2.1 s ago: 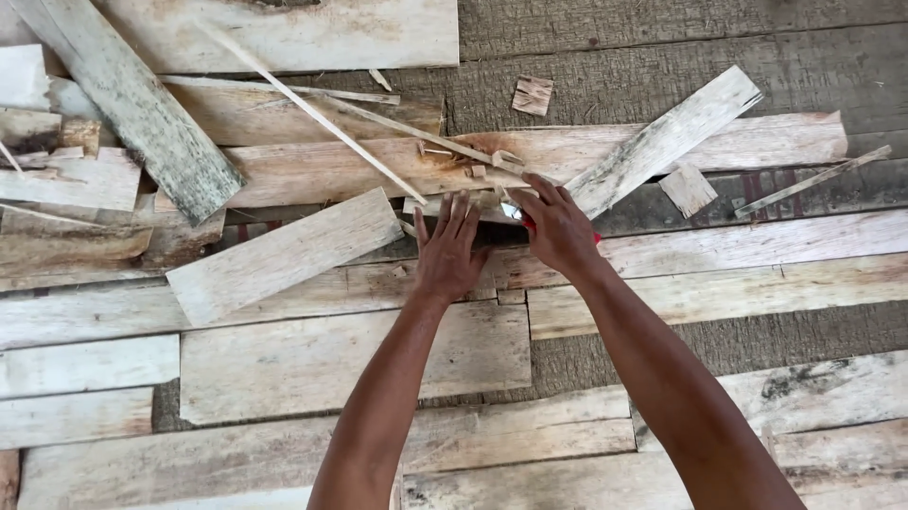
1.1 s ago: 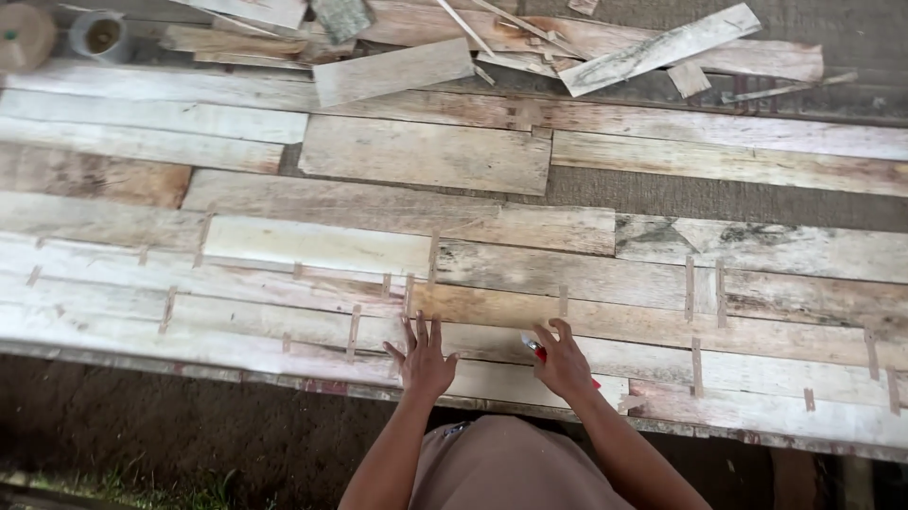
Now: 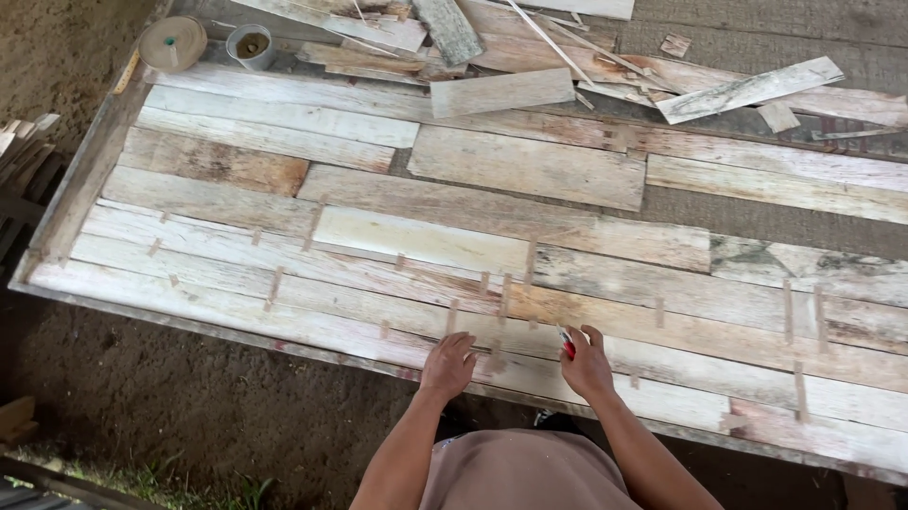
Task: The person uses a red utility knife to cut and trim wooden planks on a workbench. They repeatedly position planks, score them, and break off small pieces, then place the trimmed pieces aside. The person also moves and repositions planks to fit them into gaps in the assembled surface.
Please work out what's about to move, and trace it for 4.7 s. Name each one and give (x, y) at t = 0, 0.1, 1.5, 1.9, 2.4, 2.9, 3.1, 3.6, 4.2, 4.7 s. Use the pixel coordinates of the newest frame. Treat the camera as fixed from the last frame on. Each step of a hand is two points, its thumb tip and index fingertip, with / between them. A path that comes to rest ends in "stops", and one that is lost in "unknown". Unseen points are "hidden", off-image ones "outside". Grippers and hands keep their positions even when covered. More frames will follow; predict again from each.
red utility knife: (569, 347) (534, 344) (375, 172) (388, 175) (381, 176) (387, 178) (384, 176) (373, 180) (374, 184) (421, 179)
left hand: (475, 356)/(475, 339) (434, 345)/(433, 326) (301, 186)/(296, 156) (325, 168)/(324, 148) (319, 165)/(323, 149) (316, 163)/(319, 150) (309, 167)/(314, 156) (307, 163)/(311, 147) (312, 172)/(314, 146) (360, 167)/(362, 140)
right hand: (561, 353)/(567, 332) (525, 344)/(534, 323) (369, 171)/(377, 164) (378, 169)/(392, 159) (374, 167)/(382, 165) (383, 166)/(385, 163) (373, 164)/(382, 164) (369, 177)/(378, 162) (373, 183)/(381, 161) (418, 179)/(424, 160)

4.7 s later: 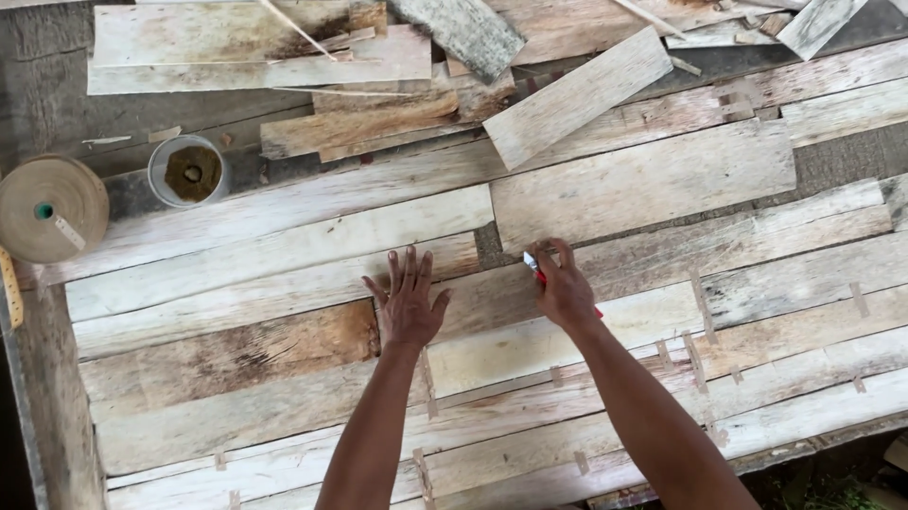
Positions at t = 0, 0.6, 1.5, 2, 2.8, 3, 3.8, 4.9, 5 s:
red utility knife: (542, 276) (544, 278) (548, 272) (566, 196) (515, 143) (454, 110) (498, 149) (595, 428) (597, 430)
pale rectangular plank: (577, 98) (577, 98) (577, 98) (576, 102) (571, 50) (562, 59) stops
narrow brown plank: (360, 123) (360, 123) (360, 123) (360, 123) (360, 123) (359, 124) (378, 139) (486, 352) (487, 356)
left hand: (446, 288)/(429, 251) (466, 281)/(459, 242) (504, 265)/(504, 240) (510, 154)/(477, 154) (414, 138)/(398, 126) (371, 157)/(351, 144) (356, 152)/(348, 159) (450, 356)/(451, 354) (451, 357)/(449, 352)
right hand: (538, 278)/(533, 249) (536, 274)/(536, 248) (541, 275)/(540, 244) (556, 162)/(565, 158) (490, 108)/(500, 104) (437, 119)/(444, 86) (469, 145)/(473, 149) (567, 400)/(566, 389) (566, 403)/(566, 392)

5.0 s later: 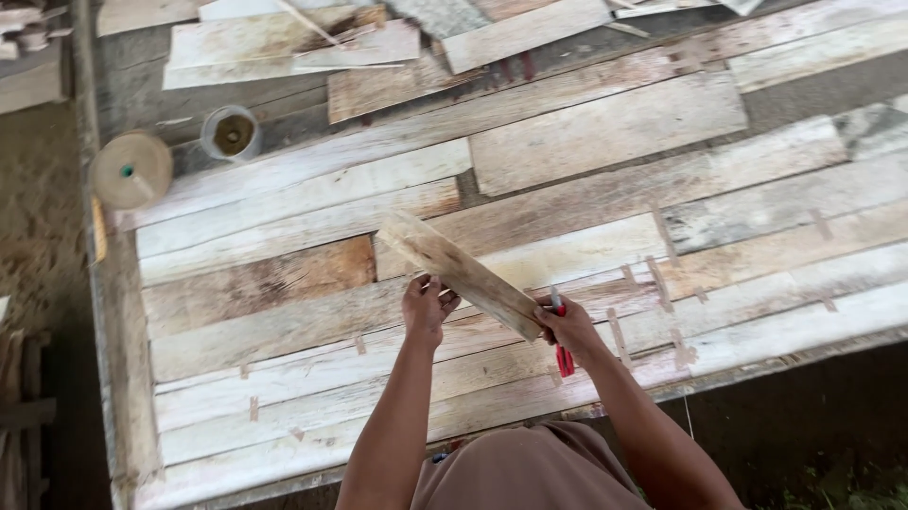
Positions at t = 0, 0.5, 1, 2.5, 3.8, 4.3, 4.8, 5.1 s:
red utility knife: (562, 334) (581, 326) (599, 315) (591, 299) (534, 207) (491, 67) (446, 39) (423, 54)
narrow brown plank: (465, 276) (473, 278) (494, 278) (484, 278) (410, 187) (353, 36) (348, 43) (381, 32)
left hand: (433, 276)/(434, 275) (455, 271)/(444, 265) (439, 269)/(428, 262) (404, 292)/(394, 275) (358, 224)/(345, 208) (320, 89)/(309, 81) (303, 41)/(293, 43) (288, 38)/(287, 41)
right hand: (533, 310)/(535, 304) (562, 308)/(575, 284) (585, 290)/(600, 271) (573, 280)/(581, 258) (512, 185)/(520, 168) (469, 48)/(478, 30) (432, 54)/(427, 35) (407, 55)/(406, 44)

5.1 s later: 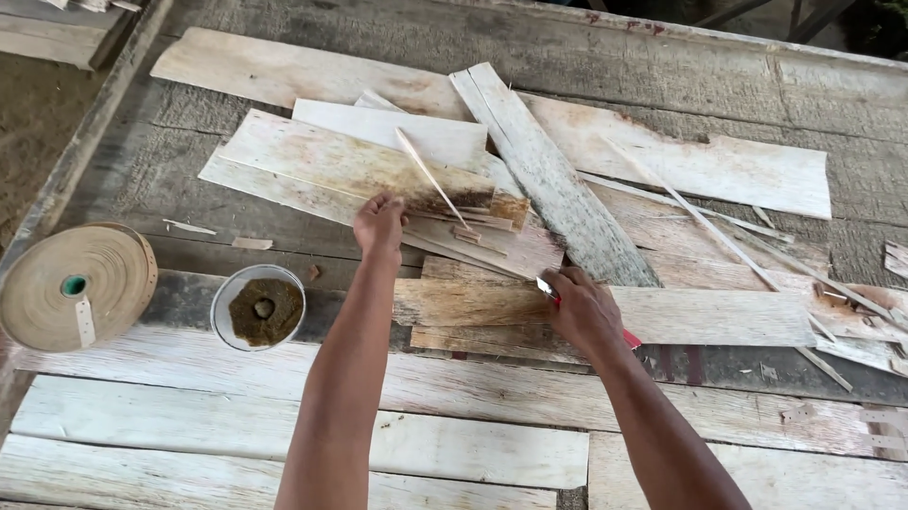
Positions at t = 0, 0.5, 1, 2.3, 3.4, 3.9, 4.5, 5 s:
red utility knife: (565, 303) (553, 318) (508, 312) outside outside outside outside outside
wide pale plank with dark ragged end: (362, 170) (412, 224) (407, 227) outside outside outside outside outside
left hand: (395, 203)/(389, 198) (464, 245)/(461, 239) (453, 291)/(415, 275) outside outside outside outside outside
right hand: (544, 297)/(544, 276) (516, 337)/(541, 262) (489, 335)/(515, 274) outside outside outside outside outside

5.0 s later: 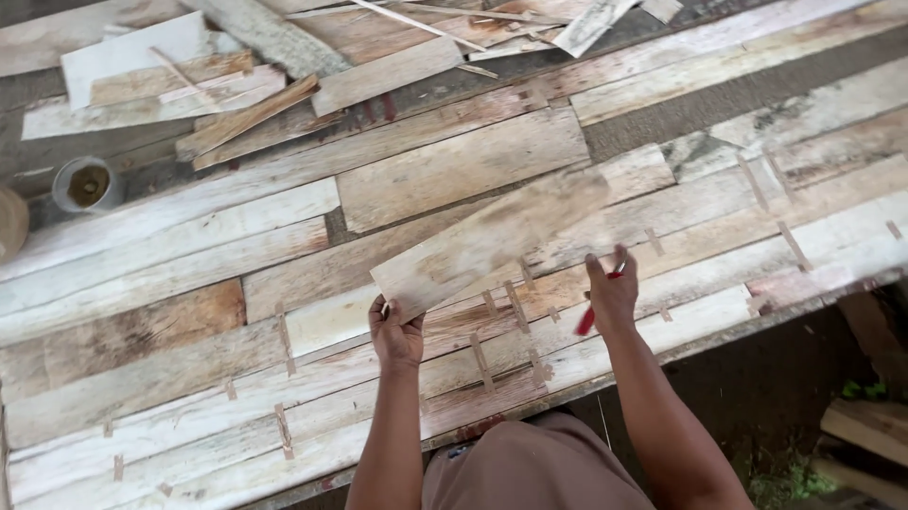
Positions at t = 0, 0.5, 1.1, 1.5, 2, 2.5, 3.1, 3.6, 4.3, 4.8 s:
red utility knife: (600, 299) (682, 243) (788, 130) (784, 135) (791, 124) stops
wide pale plank with dark ragged end: (491, 244) (593, 212) (658, 136) (656, 139) (663, 133) stops
left hand: (391, 298)/(384, 293) (496, 242)/(487, 237) (570, 164)/(562, 158) (580, 158)/(573, 152) (586, 156)/(579, 148) (583, 151)/(578, 142) (581, 161)/(578, 150) (592, 164)/(590, 152) (594, 172)/(588, 159) (600, 175)/(593, 160)
right hand: (587, 255)/(617, 245) (701, 201)/(711, 200) (782, 97)/(792, 93) (767, 113)/(776, 110) (774, 100)/(786, 101) (774, 96)/(782, 97) (771, 101)/(783, 100) stops

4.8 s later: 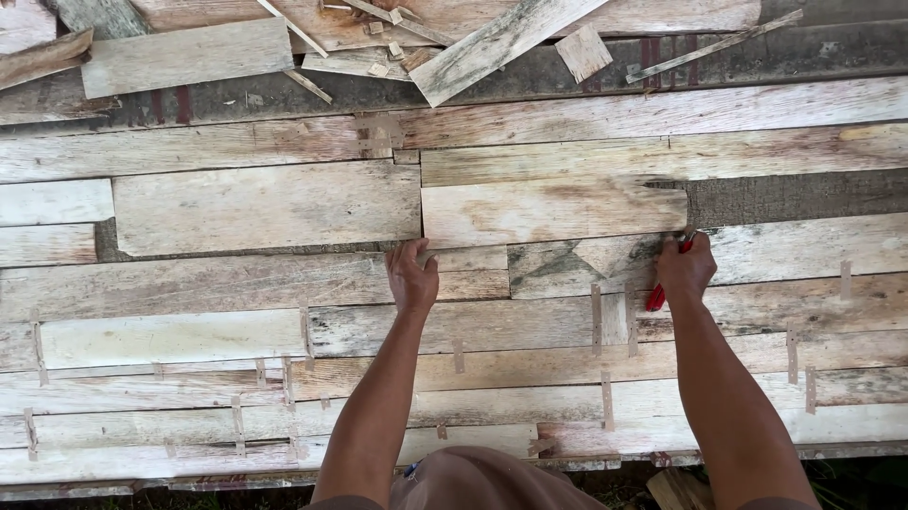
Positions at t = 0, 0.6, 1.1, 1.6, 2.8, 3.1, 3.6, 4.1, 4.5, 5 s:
red utility knife: (671, 271) (621, 290) (557, 263) (510, 248) (621, 294) (634, 282) (587, 246) (612, 251) (609, 255) (605, 261)
wide pale plank with dark ragged end: (555, 211) (557, 196) (557, 196) (557, 196) (563, 288) (557, 288) (534, 275) (523, 274) stops
left hand: (437, 261)/(427, 245) (440, 268)/(431, 231) (475, 296)/(470, 262) (474, 297)/(470, 263) (463, 301)/(449, 283) (436, 300)/(425, 292) (420, 300)/(412, 306) stops
right hand: (664, 239)/(676, 240) (626, 243)/(635, 235) (522, 264)/(531, 265) (505, 251)/(503, 241) (587, 302)/(560, 282) (573, 283)/(553, 290) (571, 262)/(569, 245) (570, 300)/(558, 244) (575, 315)/(557, 246) (567, 308)/(553, 247)

